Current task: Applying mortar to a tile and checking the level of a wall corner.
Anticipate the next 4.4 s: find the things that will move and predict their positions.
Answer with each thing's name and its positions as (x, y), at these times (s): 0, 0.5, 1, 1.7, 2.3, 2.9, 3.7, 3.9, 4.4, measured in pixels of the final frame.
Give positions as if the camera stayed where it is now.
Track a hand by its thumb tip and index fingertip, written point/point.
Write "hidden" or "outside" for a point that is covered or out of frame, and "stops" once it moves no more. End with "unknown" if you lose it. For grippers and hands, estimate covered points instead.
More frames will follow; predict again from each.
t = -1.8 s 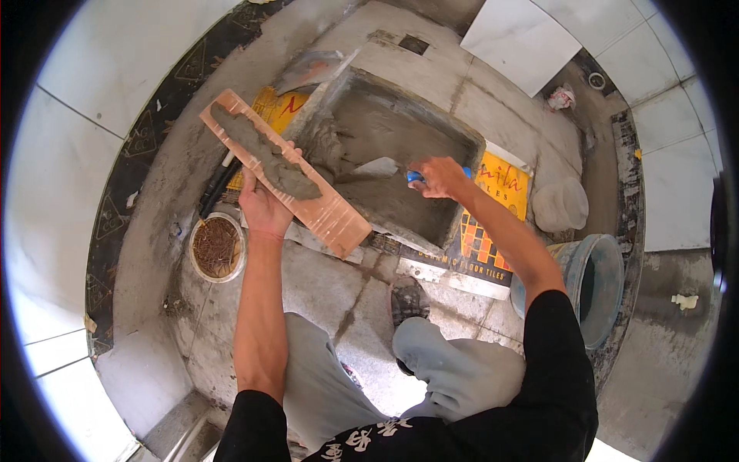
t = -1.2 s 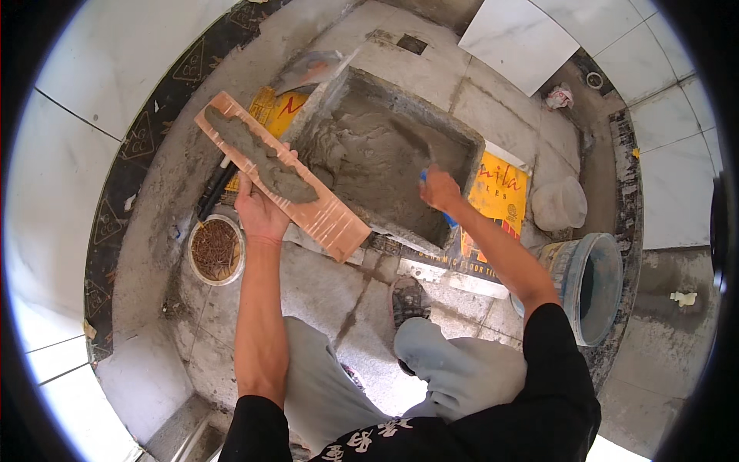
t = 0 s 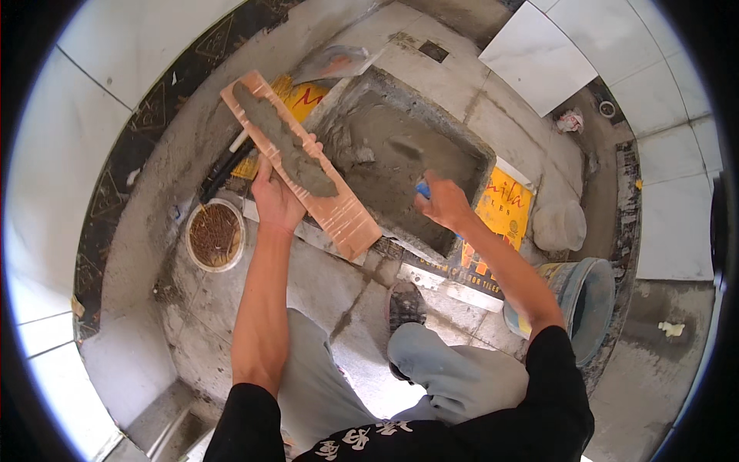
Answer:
long narrow terracotta-backed tile with mortar: (299, 165) (298, 167) (302, 166) (308, 165) (313, 163) (303, 167) (308, 155) (307, 157) (315, 153)
steel trowel with blue handle: (419, 173) (458, 193) (403, 195) (397, 170) (404, 165) (381, 172) (408, 209) (424, 214) (434, 209)
right hand: (416, 201)/(422, 186) (442, 196)/(450, 200) (390, 196)/(397, 205) (388, 190)/(397, 192) (404, 179)/(416, 184) (389, 174)/(397, 182) (421, 236)/(432, 219) (427, 250)/(440, 229) (437, 241)/(453, 229)

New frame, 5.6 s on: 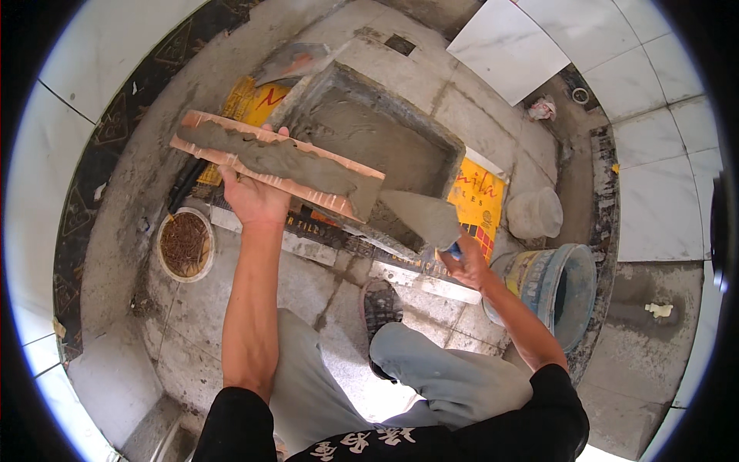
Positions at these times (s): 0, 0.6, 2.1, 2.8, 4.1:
long narrow terracotta-backed tile with mortar: (277, 163) (278, 163) (304, 171) (327, 190) (294, 181)
steel trowel with blue handle: (436, 231) (414, 231) (435, 189) (499, 141) (427, 165)
left hand: (218, 159)/(247, 128) (223, 158)/(253, 129) (257, 155)/(274, 135) (287, 174)/(351, 157) (253, 167)/(296, 139)
right hand: (442, 253)/(443, 231) (434, 247)/(439, 261) (411, 186)/(407, 179) (489, 170)/(498, 167) (435, 175)/(433, 174)

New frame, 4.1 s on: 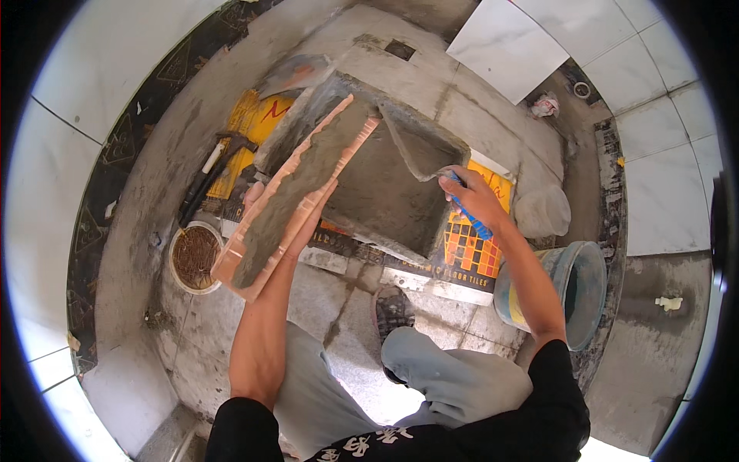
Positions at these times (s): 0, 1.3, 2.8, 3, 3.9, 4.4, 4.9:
long narrow terracotta-backed tile with mortar: (300, 194) (285, 192) (305, 181) (297, 185) (295, 184) (292, 185) (285, 183)
steel trowel with blue handle: (432, 171) (397, 209) (397, 142) (396, 142) (393, 218) (389, 247) (398, 251)
left hand: (260, 182)/(300, 152) (259, 173)/(299, 141) (262, 182)/(296, 151) (261, 185)/(292, 156) (261, 163)/(293, 139) (255, 164)/(287, 138) (250, 164)/(274, 139)
right hand: (439, 180)/(438, 179) (412, 212)/(419, 221) (400, 187)/(411, 169) (419, 175)/(421, 156) (422, 222)/(416, 214) (412, 252)/(405, 235) (430, 257)/(425, 235)

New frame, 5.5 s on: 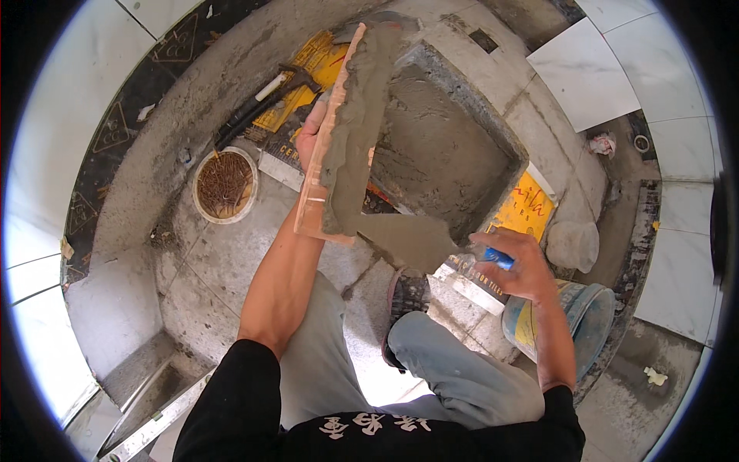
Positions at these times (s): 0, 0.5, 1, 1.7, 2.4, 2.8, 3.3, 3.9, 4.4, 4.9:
long narrow terracotta-backed tile with mortar: (349, 134) (347, 135) (363, 134) (347, 134) (328, 143) (338, 120) (366, 105) (356, 107) stops
steel trowel with blue handle: (441, 247) (447, 231) (455, 196) (475, 201) (373, 251) (459, 220) (466, 246) (462, 249) (499, 231) (481, 223)
left hand: (320, 101)/(351, 86) (319, 102)/(351, 86) (326, 104)/(363, 87) (310, 97)/(355, 76) (291, 97)/(339, 71) (295, 84)/(343, 58) (322, 70)/(370, 53) (307, 76)/(341, 52) (317, 77)/(354, 58) (327, 80)/(363, 63)
right hand: (475, 269)/(476, 237) (479, 261)/(480, 229) (491, 225)/(493, 192) (493, 231)/(500, 208) (386, 266)/(394, 259) (468, 228)/(464, 237) (484, 280)/(495, 264) (473, 283)/(485, 266) (511, 268)/(521, 251) (509, 245)/(519, 218)

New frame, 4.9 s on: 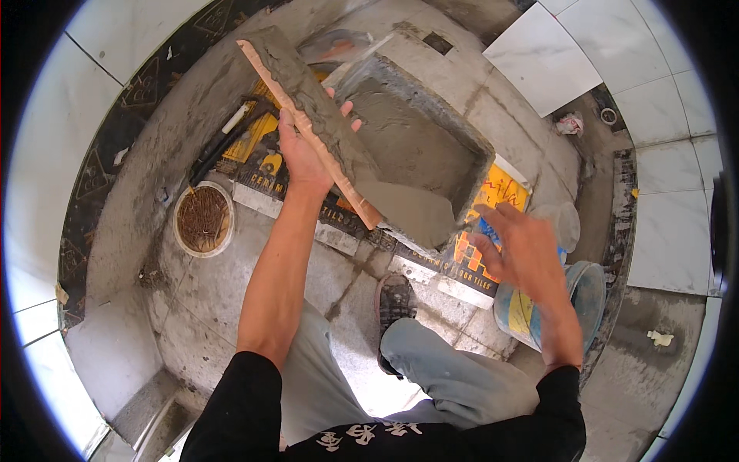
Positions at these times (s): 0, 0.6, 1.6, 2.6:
long narrow terracotta-backed tile with mortar: (315, 125) (340, 137) (329, 133) (314, 129)
steel trowel with blue handle: (448, 223) (414, 131) (406, 144) (423, 188)
left hand: (284, 108)/(316, 86) (316, 113)/(355, 98) (299, 113)/(333, 94) (284, 113)/(317, 93)
right hand: (479, 239)/(485, 211) (448, 141)/(460, 123) (447, 158)/(458, 139) (454, 198)/(462, 175)

